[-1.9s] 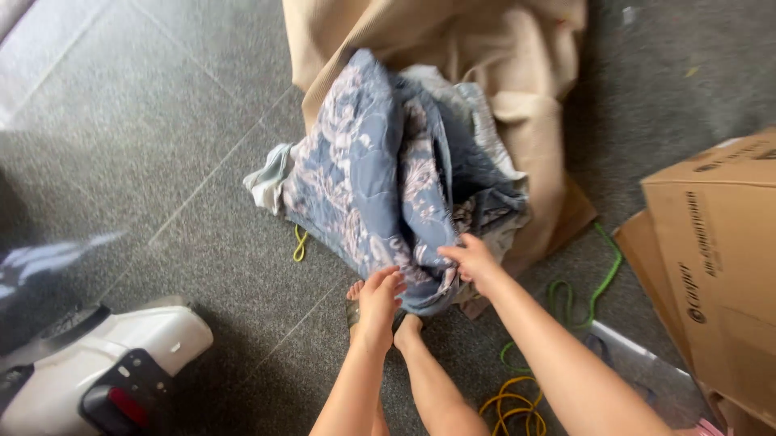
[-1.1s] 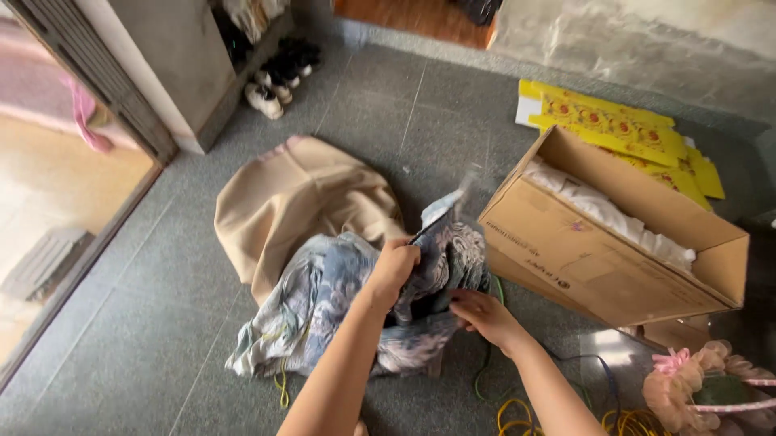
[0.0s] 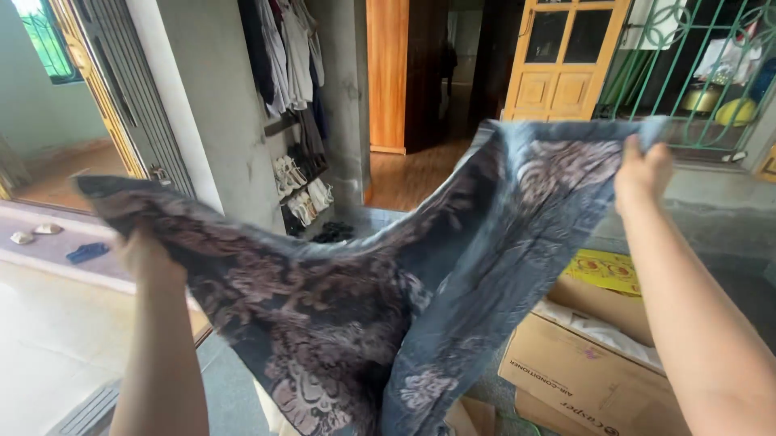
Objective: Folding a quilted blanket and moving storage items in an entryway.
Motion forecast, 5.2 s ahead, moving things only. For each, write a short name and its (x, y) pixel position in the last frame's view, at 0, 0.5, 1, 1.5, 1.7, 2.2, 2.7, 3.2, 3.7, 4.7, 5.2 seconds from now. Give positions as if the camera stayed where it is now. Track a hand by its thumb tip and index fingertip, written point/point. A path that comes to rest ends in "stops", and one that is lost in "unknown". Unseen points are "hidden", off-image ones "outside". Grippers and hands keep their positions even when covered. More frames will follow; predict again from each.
blue floral quilted blanket: (394, 303) (399, 338) (408, 367) (407, 373) (417, 393) (406, 375) (411, 389) outside outside (457, 203) (440, 250)
left hand: (152, 217)/(142, 204) (123, 302)/(133, 292) (249, 262)/(251, 266) (272, 318)/(274, 317) (346, 350)/(350, 361) (434, 403)/(427, 377) (402, 416)/(402, 415) (303, 431)/outside outside (286, 86)/(297, 93) (295, 160)/(304, 161)
right hand: (625, 142)/(632, 150) (703, 187)/(700, 182) (578, 209)/(580, 213) (551, 268)/(553, 273) (498, 322)/(499, 328) (440, 391)/(439, 399) (445, 405)/(420, 402) (408, 411)/(412, 404) outside (610, 21)/(595, 7) (569, 84)/(554, 75)

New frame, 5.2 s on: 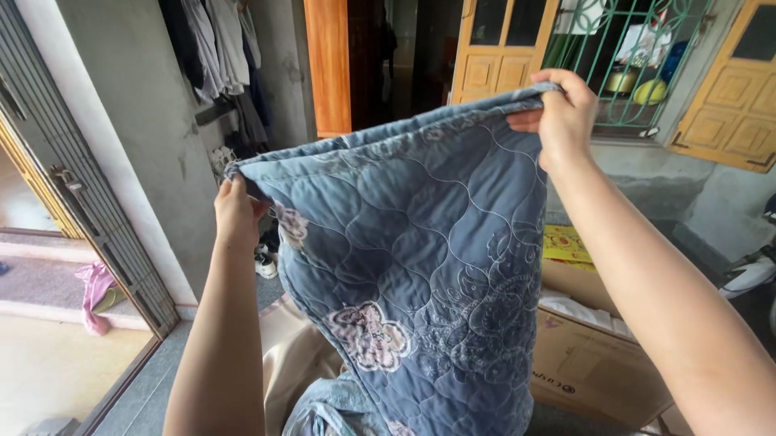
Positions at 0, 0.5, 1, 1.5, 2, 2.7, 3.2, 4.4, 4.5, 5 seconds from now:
blue floral quilted blanket: (418, 272) (435, 342) (438, 264) (421, 80) (361, 229) (419, 413) (434, 403) (444, 368) (448, 373) (455, 400)
left hand: (235, 175)/(247, 176) (308, 286)/(306, 304) (330, 211)/(340, 214) outside (217, 152)/(230, 158) (470, 383)/(473, 384) outside (478, 406)/(488, 399) (485, 413)/(489, 408) (456, 428)/(460, 421)
right hand: (549, 89)/(534, 78) (518, 233)/(512, 240) (501, 177)/(499, 174) outside (512, 150)/(517, 135) (485, 407)/(472, 375) outside outside outside outside

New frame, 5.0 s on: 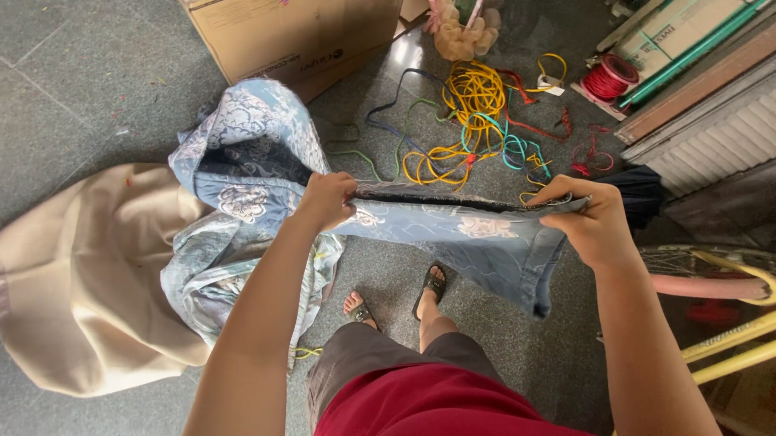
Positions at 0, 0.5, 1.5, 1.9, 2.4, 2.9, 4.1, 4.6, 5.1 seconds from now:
blue floral quilted blanket: (339, 200) (323, 209) (275, 217) (331, 216) (389, 218) (422, 227) (428, 145) (360, 211) (405, 199)
left hand: (352, 210)/(349, 201) (343, 212)/(336, 210) (385, 218)/(383, 209) (329, 213)/(332, 194) (381, 189)/(383, 177) (383, 219)/(390, 198) (282, 175)/(271, 168) (405, 185)/(395, 171) (370, 230)/(371, 210)
right hand: (544, 224)/(535, 206) (540, 204)/(529, 186) (396, 229)/(388, 205) (434, 224)/(428, 213) (520, 215)/(510, 207) (562, 227)/(557, 213) outside (418, 209)/(361, 166) (445, 190)/(435, 172)

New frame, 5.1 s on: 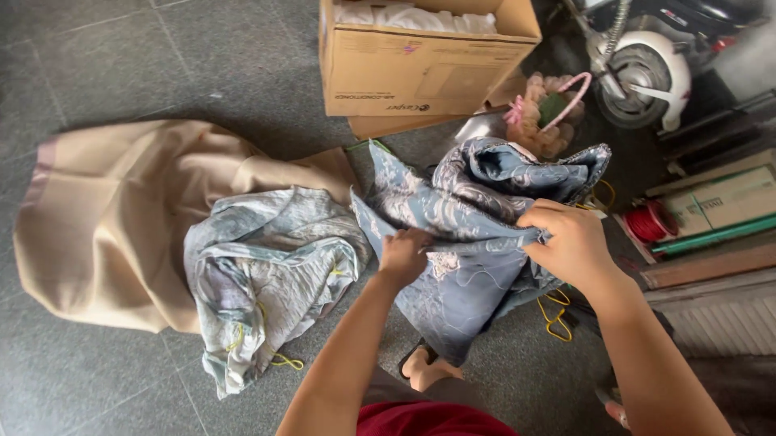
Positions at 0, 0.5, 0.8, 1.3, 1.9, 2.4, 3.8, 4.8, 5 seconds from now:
blue floral quilted blanket: (473, 236) (495, 251) (483, 271) (374, 230) (355, 197) (329, 204) (405, 254) (22, 101) hidden
left hand: (421, 253)/(428, 237) (421, 215)/(430, 197) (417, 249)/(422, 238) (259, 204)/(254, 184) (303, 165)/(273, 133) (437, 201)/(410, 173) (399, 311)/(388, 304) unknown
right hand: (525, 239)/(523, 221) (583, 265)/(572, 253) (565, 267)/(557, 251) (462, 178)/(465, 157) (440, 128)/(440, 114) (438, 172)/(430, 176) (538, 200)/(541, 194) unknown

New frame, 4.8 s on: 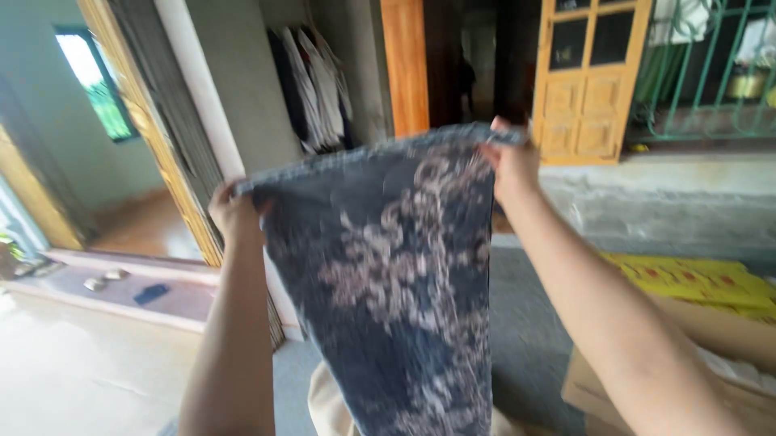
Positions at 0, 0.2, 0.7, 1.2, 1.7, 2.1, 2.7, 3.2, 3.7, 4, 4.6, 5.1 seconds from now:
blue floral quilted blanket: (394, 279) (351, 193) outside outside outside outside (396, 405) (382, 378) (395, 427) outside outside (402, 431)
left hand: (247, 190)/(245, 183) (148, 64)/(128, 23) outside/(213, 421) outside outside outside outside (354, 402)/(334, 395) (386, 385)/(384, 386) (394, 398)/(388, 399) (397, 404)/(389, 414) (391, 426)/(394, 432)
right hand: (499, 134)/(503, 128) outside (661, 266)/(656, 264) outside outside (451, 432)/(449, 428) (400, 410)/(397, 415) (421, 377)/(421, 383) (421, 382)/(422, 384) (411, 379)/(420, 384) (412, 386)/(419, 389) (420, 371)/(421, 371)

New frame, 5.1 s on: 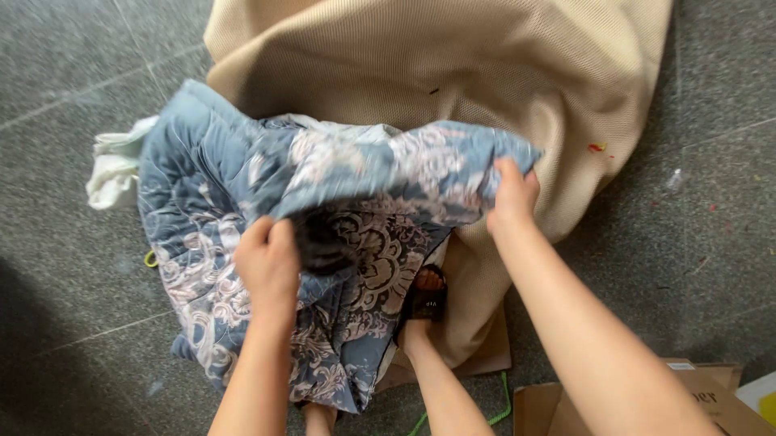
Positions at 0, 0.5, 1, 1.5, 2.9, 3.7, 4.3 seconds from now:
blue floral quilted blanket: (309, 236) (194, 409) outside outside outside outside outside
left hand: (286, 220)/(288, 229) outside outside outside outside outside outside
right hand: (498, 158)/(503, 150) (357, 412)/(332, 374) outside outside outside outside outside

